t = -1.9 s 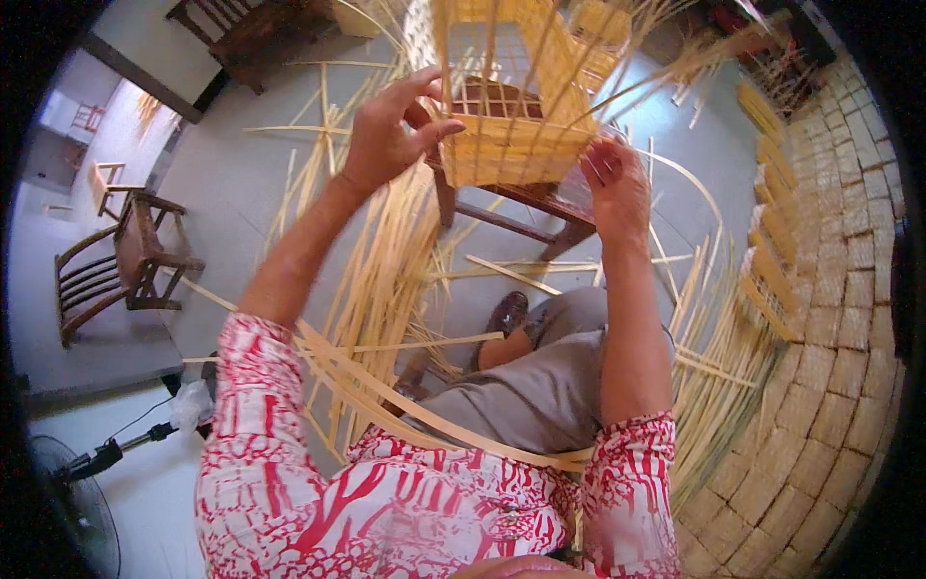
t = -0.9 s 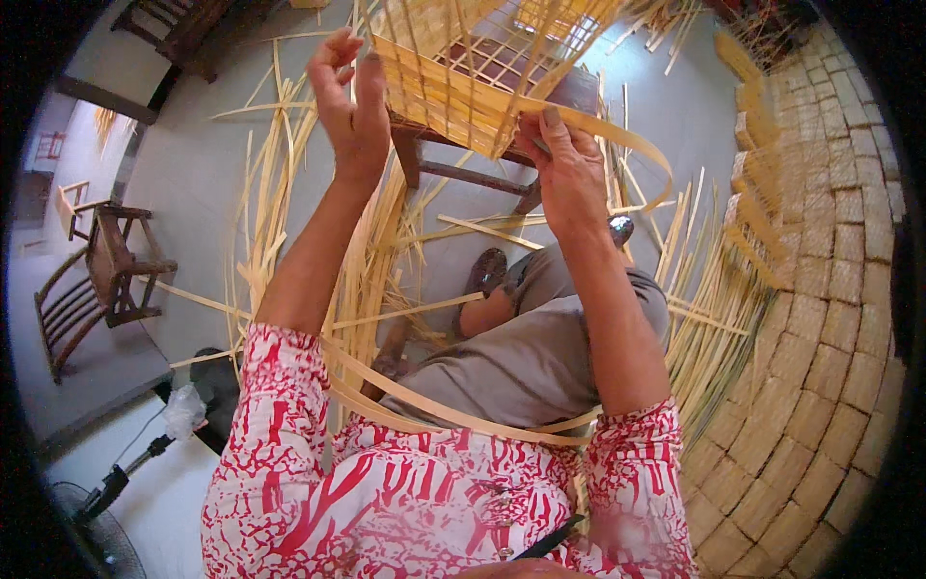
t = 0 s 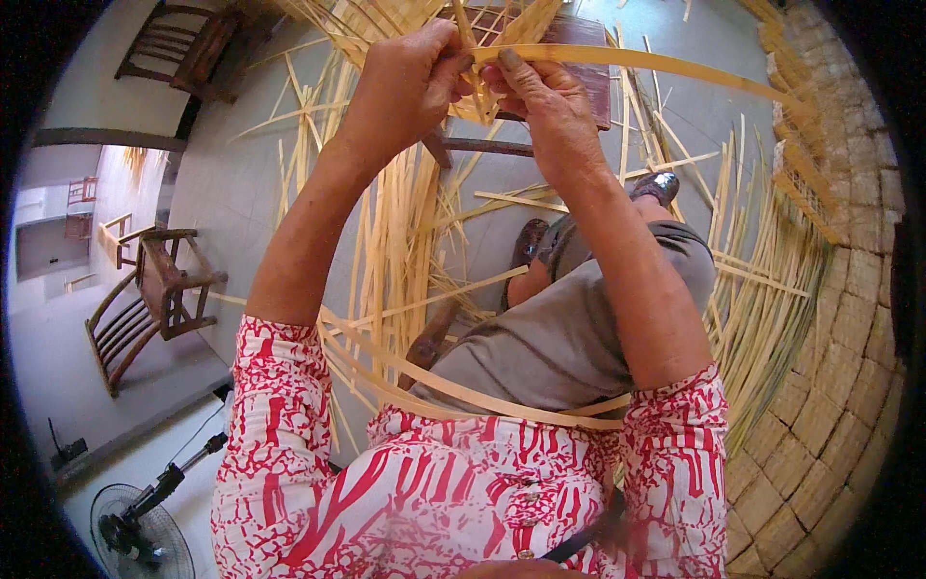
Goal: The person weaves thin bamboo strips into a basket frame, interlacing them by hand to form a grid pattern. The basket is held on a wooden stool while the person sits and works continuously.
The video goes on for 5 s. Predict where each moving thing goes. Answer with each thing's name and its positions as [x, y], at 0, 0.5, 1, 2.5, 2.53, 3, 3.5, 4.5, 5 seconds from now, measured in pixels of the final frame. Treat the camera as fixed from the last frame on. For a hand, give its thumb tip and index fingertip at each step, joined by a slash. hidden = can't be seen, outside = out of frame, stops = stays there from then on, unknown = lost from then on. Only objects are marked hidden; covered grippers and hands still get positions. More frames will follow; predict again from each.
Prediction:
woven bamboo basket frame: [470, 26] [440, 17] [450, 30] outside outside outside outside outside outside
flat bamboo strip: [615, 56] [647, 97] [642, 48] [555, 12] [560, 11] [626, 171] [584, 187] [530, 8] outside
left hand: [468, 57]/[461, 56] [457, 71]/[456, 66] [462, 84]/[466, 78] [430, 78]/[426, 73] [433, 77]/[430, 72] [448, 78]/[441, 66] [449, 74]/[447, 61] [443, 54]/[435, 52] [411, 67]/[394, 73]
right hand: [509, 57]/[492, 60] [489, 71]/[528, 78] [496, 71]/[517, 67] [539, 34]/[529, 26] [547, 31]/[539, 21] [454, 32]/[433, 20] [518, 8]/[509, 1] [598, 10]/[567, 13] [552, 11]/[539, 20]

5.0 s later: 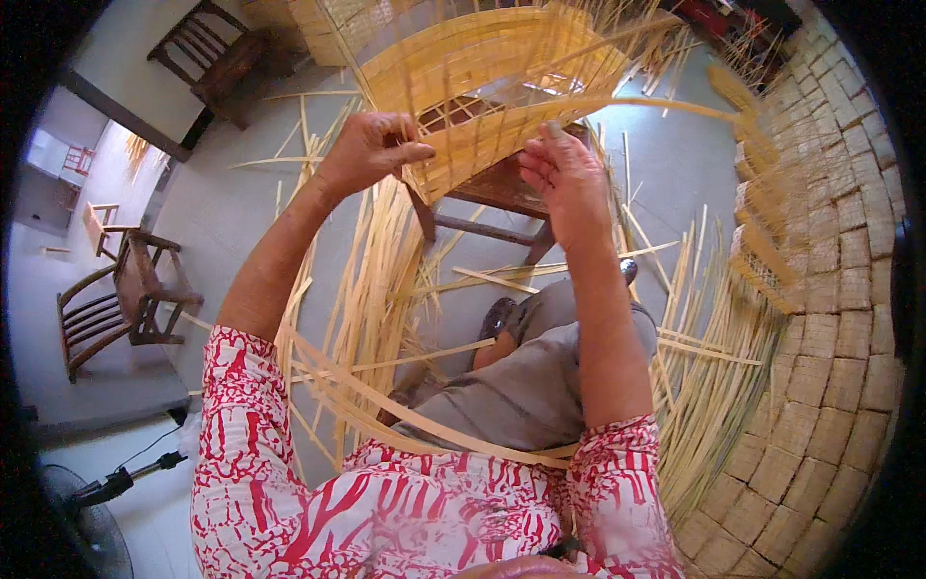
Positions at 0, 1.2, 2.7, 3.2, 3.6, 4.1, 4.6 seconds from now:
woven bamboo basket frame: [485, 94] [491, 102] [509, 90] [502, 87] [505, 94] [496, 111] [478, 109]
flat bamboo strip: [579, 103] [610, 139] [589, 271] [627, 100] [644, 132] [652, 171] [608, 241]
left hand: [429, 154]/[414, 155] [378, 122]/[359, 105] [500, 133]/[493, 123] [499, 119]/[493, 116] [477, 119]/[484, 108] [505, 160]/[511, 145] [517, 155]/[515, 146]
right hand: [554, 128]/[542, 130] [581, 123]/[571, 121] [566, 123]/[554, 121] [571, 144]/[560, 136] [581, 149]/[573, 146] [611, 174]/[615, 163] [589, 146]/[573, 127]

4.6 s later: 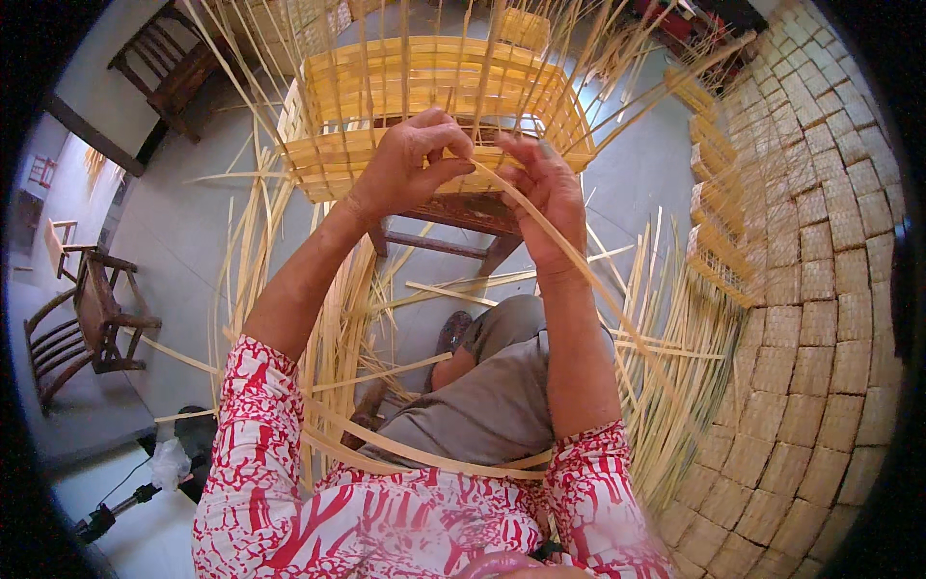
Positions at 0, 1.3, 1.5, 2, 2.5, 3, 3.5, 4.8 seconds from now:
woven bamboo basket frame: [434, 119] [456, 111] [453, 107] [454, 103] [461, 97] [465, 98] [459, 95] [454, 125]
flat bamboo strip: [567, 249] [637, 157] [653, 171] [624, 257] [598, 298] [619, 287] [666, 177] [642, 277]
left hand: [473, 165]/[471, 156] [504, 158]/[525, 134] [534, 149]/[548, 132] [537, 160]/[532, 151] [536, 155]/[530, 145] [536, 146]/[529, 140] [524, 124]/[531, 121] [458, 182]/[461, 152]
right hand: [547, 154]/[531, 135] [580, 185]/[583, 167] [612, 173]/[613, 158] [590, 136]/[576, 117] [620, 147]/[619, 133] [642, 153]/[631, 146] [645, 159]/[628, 151] [533, 210]/[525, 202]

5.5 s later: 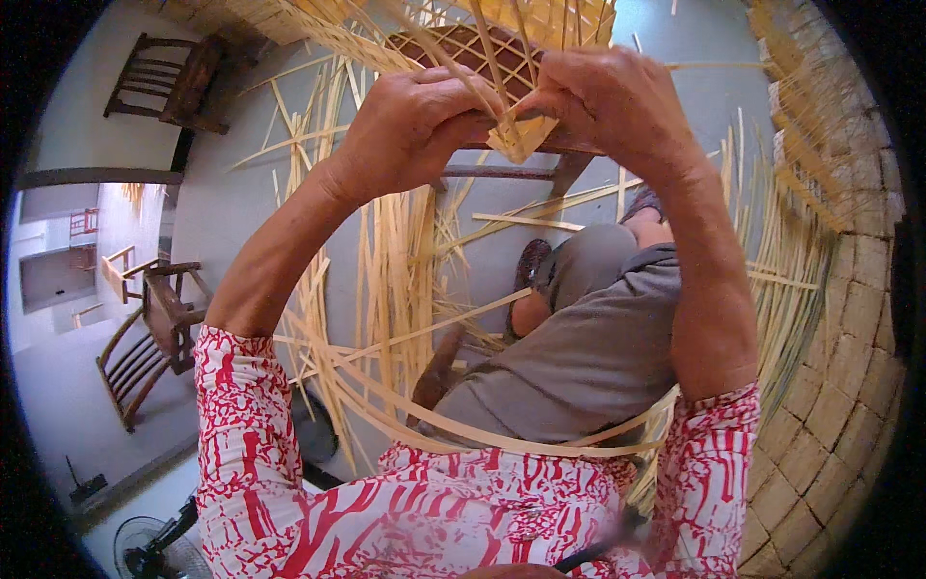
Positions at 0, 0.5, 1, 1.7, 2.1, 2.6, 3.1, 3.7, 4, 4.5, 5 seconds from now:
woven bamboo basket frame: [485, 43] [506, 87] [443, 15] [435, 3] outside outside outside [450, 28] [447, 43] [450, 38] [438, 32]
flat bamboo strip: [702, 65] [500, 93] outside [639, 203] [617, 182] [674, 118] outside [579, 39] [540, 68] [529, 80] [492, 95]
left hand: [492, 130]/[496, 112] [479, 126]/[476, 92] [460, 100]/[444, 90] [450, 96]/[444, 92] [445, 94]/[441, 89] [448, 89]/[443, 84] [442, 74]/[442, 66] [372, 73]/[374, 70] [360, 74]/[365, 71] [372, 126]/[369, 108] [469, 98]/[475, 80]
right hand: [529, 101]/[555, 93] [506, 92]/[549, 89] [502, 63]/[520, 45] [480, 49]/[466, 24] [544, 7]/outside outside [718, 4]/[690, 10] [621, 17]/[626, 7] [584, 79]/[570, 64] [577, 87]/[557, 68] [518, 108]/[507, 94]

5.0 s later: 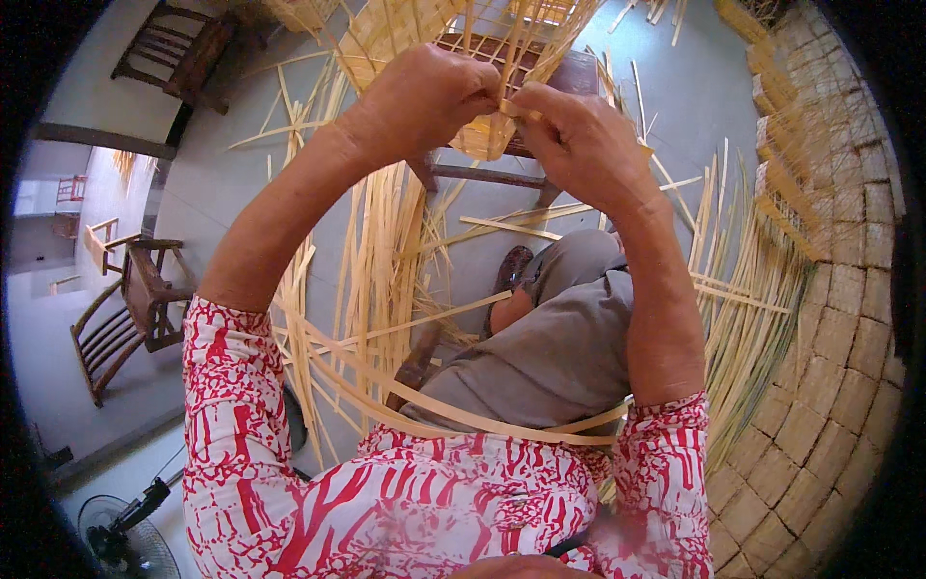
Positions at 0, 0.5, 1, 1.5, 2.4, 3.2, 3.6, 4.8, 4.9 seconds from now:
woven bamboo basket frame: [470, 43] [478, 86] [480, 149] [486, 56] [504, 10] [493, 2] outside [502, 10] [504, 12]
flat bamboo strip: [509, 107] [486, 139] [475, 150] [482, 93] [520, 82] [510, 87] [499, 36] [511, 30] [510, 31]
left hand: [489, 107]/[496, 91] [462, 151]/[472, 142] [452, 165]/[460, 131] [441, 111]/[441, 94] [443, 86]/[440, 79] [447, 68]/[444, 61] [449, 54]/[456, 41] [449, 44]/[461, 37] [448, 44]/[459, 36]
right hand: [531, 121]/[522, 108] [495, 135]/[519, 123] [490, 148]/[511, 140] [515, 89]/[537, 85] [542, 70]/[539, 62] [530, 37]/[506, 48] [506, 47]/[511, 41] [567, 27]/[568, 17] [551, 39]/[558, 20]

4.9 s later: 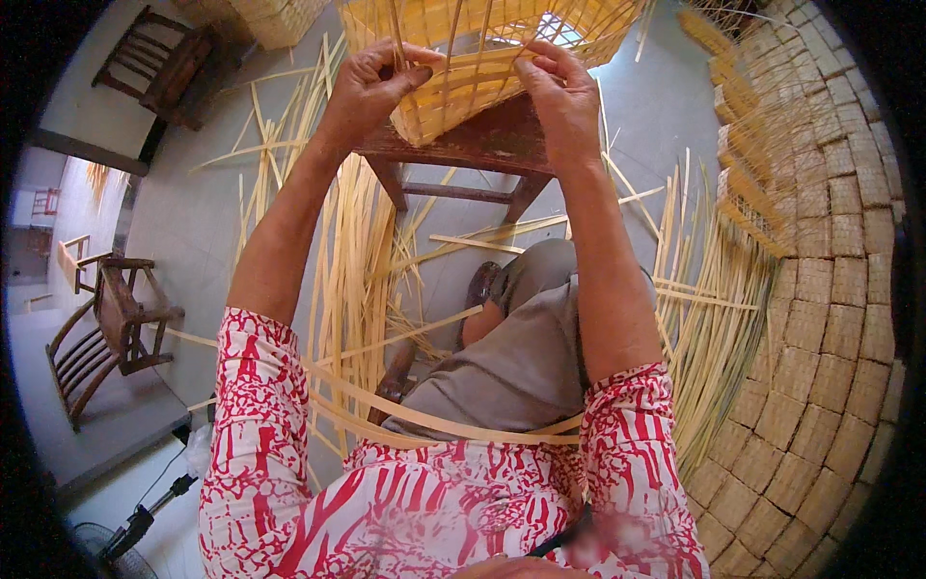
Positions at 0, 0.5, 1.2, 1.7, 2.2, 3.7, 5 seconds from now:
woven bamboo basket frame: [480, 41] [484, 51] [437, 61] [464, 75] [487, 83] [466, 66] [466, 66]
flat bamboo strip: [485, 58] [469, 68] [350, 101] hidden hidden hidden hidden
flat bamboo strip: [434, 423] [434, 423] [434, 423] [434, 423] [434, 423] [568, 204] [656, 188]
left hand: [426, 71]/[437, 63] [401, 81]/[404, 60] [343, 120]/[270, 100] [354, 112]/[355, 86] [334, 132]/[328, 100] [452, 183]/[427, 179] [520, 86]/[480, 37]
right hand: [523, 66]/[531, 47] [544, 77]/[538, 52] [531, 93]/[537, 98] [546, 106]/[549, 133] [568, 108]/[558, 99] [671, 247]/[665, 249] [693, 227]/[689, 231]

